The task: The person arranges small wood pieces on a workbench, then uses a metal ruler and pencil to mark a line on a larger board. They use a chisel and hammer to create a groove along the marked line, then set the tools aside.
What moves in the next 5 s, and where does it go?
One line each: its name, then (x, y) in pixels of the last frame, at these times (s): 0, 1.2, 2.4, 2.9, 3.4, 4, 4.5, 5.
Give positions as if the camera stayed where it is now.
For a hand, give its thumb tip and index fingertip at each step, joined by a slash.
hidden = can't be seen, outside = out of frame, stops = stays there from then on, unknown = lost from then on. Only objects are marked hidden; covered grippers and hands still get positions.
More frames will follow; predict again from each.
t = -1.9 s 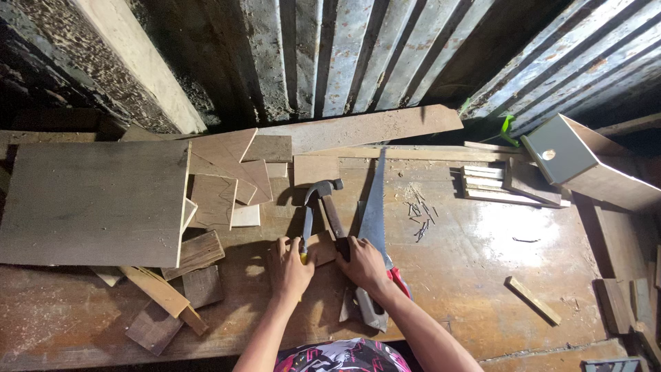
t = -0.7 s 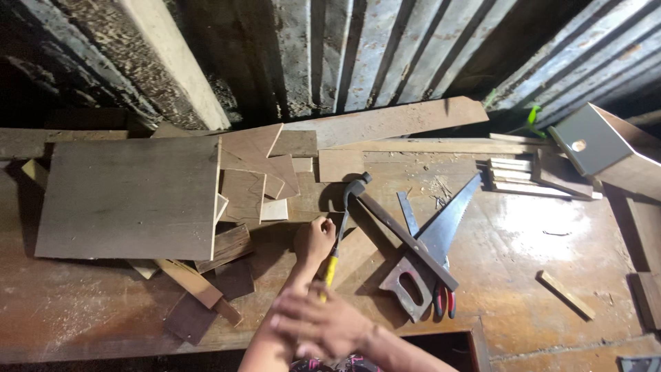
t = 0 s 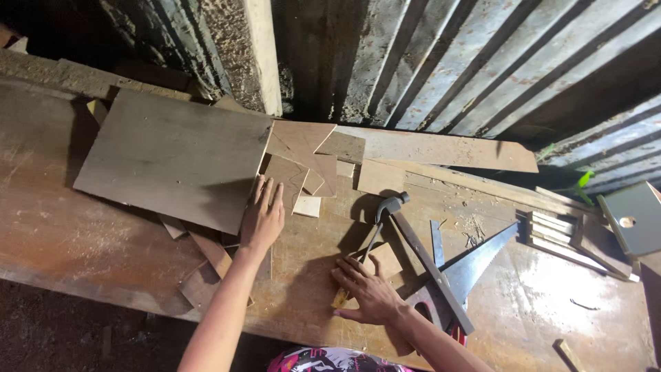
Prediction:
large plywood board: (178, 158) (102, 153) (305, 212) (439, 249) (480, 258) (535, 295) (560, 315) (551, 309)
left hand: (281, 204)/(278, 185) (131, 202)/(126, 196) (245, 264)/(254, 258) (366, 234)/(372, 236) (353, 245)/(353, 250) (324, 208)/(319, 205) (298, 204)/(263, 162) (243, 188)/(185, 176)
right hand: (337, 315)/(336, 270) (370, 323)/(353, 277) (390, 281)/(376, 271) (469, 330)/(459, 313) (476, 337)/(473, 326) (504, 354)/(502, 341) (517, 352)/(512, 333) (506, 338)/(510, 318)

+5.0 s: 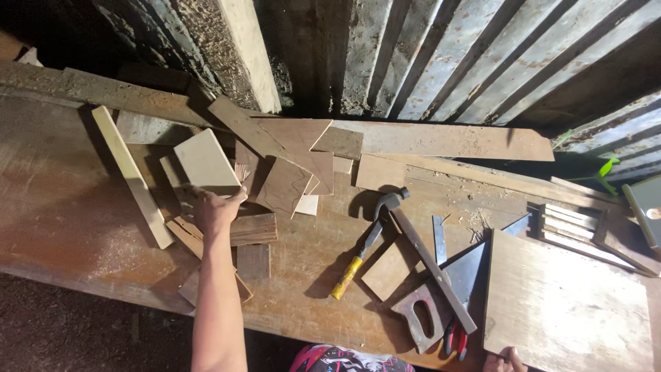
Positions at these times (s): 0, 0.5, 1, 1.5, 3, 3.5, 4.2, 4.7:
yellow-handled chisel: (357, 258) (357, 258) (357, 258) (357, 258) (357, 258) (383, 250) (412, 240) (412, 240)
small tan rectangular wood piece: (390, 270) (390, 270) (390, 270) (390, 270) (383, 272) (426, 261) (331, 257) (335, 257)
pale rectangular plywood piece: (208, 165) (210, 167) (197, 157) (366, 231) (318, 270) (308, 280) stops
left hand: (246, 189)/(188, 180) (251, 199)/(208, 175) (173, 175)/(174, 172) (316, 248)/(326, 244) (327, 253)/(318, 237) (380, 284)/(373, 255) (331, 279)/(306, 249) (346, 279)/(309, 240)
right hand: (520, 337)/(525, 316) (521, 333)/(519, 317) (527, 329)/(512, 319) (439, 282)/(420, 276) (385, 280)/(378, 251) (420, 292)/(437, 241) (336, 266)/(349, 238) (447, 279)/(462, 272)

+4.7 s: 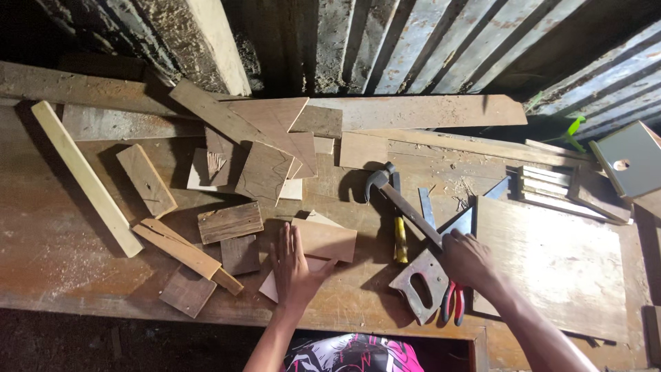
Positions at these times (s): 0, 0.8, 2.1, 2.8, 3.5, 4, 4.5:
claw hammer: (422, 224) (413, 225) (301, 199) (417, 231) (528, 201) (429, 283) (441, 293)
small tan rectangular wood piece: (324, 240) (324, 232) (335, 251) (341, 259) stops
left hand: (337, 261)/(294, 225) (336, 244)/(289, 216) (344, 268)/(307, 222) (324, 247)/(313, 231) (320, 207)/(316, 213) (311, 203)/(309, 214) (324, 224)/(333, 223)
right hand: (435, 250)/(448, 242) (442, 260)/(435, 235) (281, 110)/(302, 141) (363, 222)/(357, 219) (336, 217)/(343, 226) (447, 352)/(419, 335) (475, 345)/(438, 333)

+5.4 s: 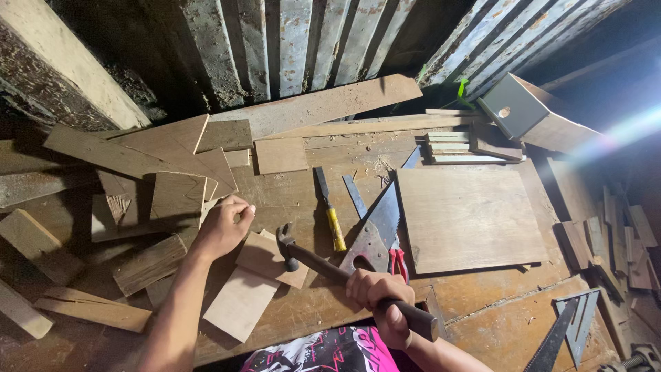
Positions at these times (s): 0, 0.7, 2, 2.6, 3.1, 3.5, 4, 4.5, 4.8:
claw hammer: (341, 277) (366, 259) (348, 272) (365, 238) (373, 243) (360, 232) (374, 239) stops
small tan rectangular wood piece: (272, 260) (275, 261) (312, 267) (312, 267) (312, 267) (312, 267) (246, 258) (271, 236) (283, 239)
pale rectangular plywood piece: (248, 292) (248, 292) (249, 280) (242, 276) (244, 283) (212, 286) (153, 286) (113, 292) (113, 292)
thick dark grained wood block: (150, 265) (150, 265) (150, 265) (150, 265) (150, 265) (147, 260) (102, 241) (65, 249) (65, 249)
split orange wood strip: (95, 310) (95, 310) (95, 310) (95, 310) (95, 310) (84, 317) (40, 304) (3, 330) (3, 330)
small dark wood block: (162, 291) (162, 291) (162, 291) (162, 291) (162, 291) (137, 298) (83, 285) (46, 300) (46, 300)
tan wood block with a nail: (39, 246) (39, 246) (39, 246) (39, 246) (39, 246) (39, 246) (12, 234) (9, 248) (9, 248)
long pale wood stick: (21, 310) (21, 310) (21, 310) (21, 310) (21, 310) (21, 310) outside outside outside
left hand: (254, 208)/(249, 217) (290, 291)/(257, 232) (288, 282)/(242, 246) (309, 273)/(275, 233) (290, 277)/(250, 243) (250, 274)/(209, 249) (189, 275)/(139, 250) (184, 271)/(163, 256) (268, 275)/(250, 245)
right hand: (393, 309)/(375, 306) (394, 268)/(388, 270) (361, 311)/(361, 285) (366, 259)/(365, 243) (375, 259)/(386, 254) (327, 261)/(332, 231) (290, 264)/(298, 218) (291, 253)/(301, 217) (294, 263)/(302, 238)

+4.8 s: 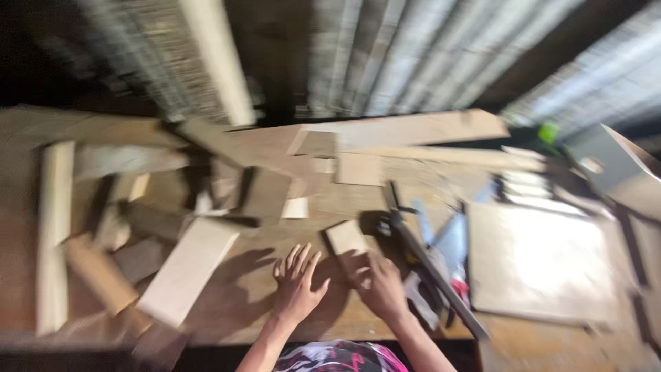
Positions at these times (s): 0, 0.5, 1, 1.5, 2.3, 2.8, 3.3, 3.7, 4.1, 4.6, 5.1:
large plywood board: (539, 263) (539, 263) (539, 263) (560, 260) (373, 253) (336, 251) (330, 264) (285, 287) (309, 305) (297, 318) (244, 330)
hand saw with shiny blade: (446, 248) (446, 248) (446, 248) (446, 248) (446, 248) (446, 248) (446, 248) (446, 248) (468, 248) (490, 255) (490, 255)
left hand: (329, 284)/(317, 252) (395, 292)/(396, 264) (447, 290)/(431, 265) (435, 278)/(425, 272) (321, 275)/(324, 286) (227, 302)/(233, 304) (261, 314)/(266, 313) (203, 331)/(213, 331) (222, 321)/(231, 326) (205, 334)/(188, 342) (169, 352)/(192, 354)
right hand: (356, 276)/(366, 254) (439, 291)/(447, 279) (537, 316)/(524, 316) (559, 297)/(554, 293) (428, 286)/(417, 277) (380, 302)/(369, 295) (350, 335)/(348, 315) (414, 307)/(434, 279) (428, 300)/(451, 275) (427, 284)/(431, 279) (352, 272)/(371, 238)

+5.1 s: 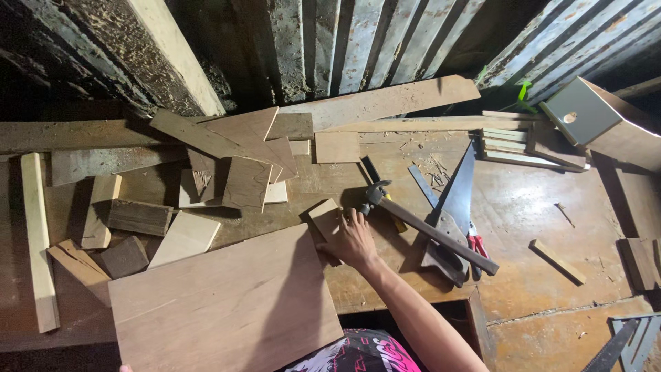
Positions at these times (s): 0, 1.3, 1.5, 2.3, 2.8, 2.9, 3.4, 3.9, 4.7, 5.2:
large plywood board: (225, 307) (303, 258) (307, 258) (322, 264) (344, 259) stops
claw hammer: (428, 229) (467, 208) (472, 209) (538, 229) stops
small tan rectangular wood piece: (330, 225) (405, 202) stops
metal ruler: (423, 187) hidden hidden hidden hidden hidden (438, 190) (439, 180) (404, 216) (333, 258)
left hand: (148, 331)/(172, 332) (233, 268)/(229, 281) (236, 267)/(229, 281) (254, 270)/(245, 291) (429, 248)/(418, 226) (431, 256)/(418, 230) (423, 272)/(409, 234) (421, 271)/(405, 236) (403, 207)/(407, 211) (328, 236)/(328, 248)
right hand: (322, 243)/(340, 210) (448, 217)/(463, 201) (453, 211)/(466, 195) (516, 215)/(527, 216) (456, 195)/(458, 193) (440, 190)/(445, 191) (434, 193)/(441, 192) (439, 185)/(449, 191) (449, 171)/(447, 174) (436, 183)/(447, 187)

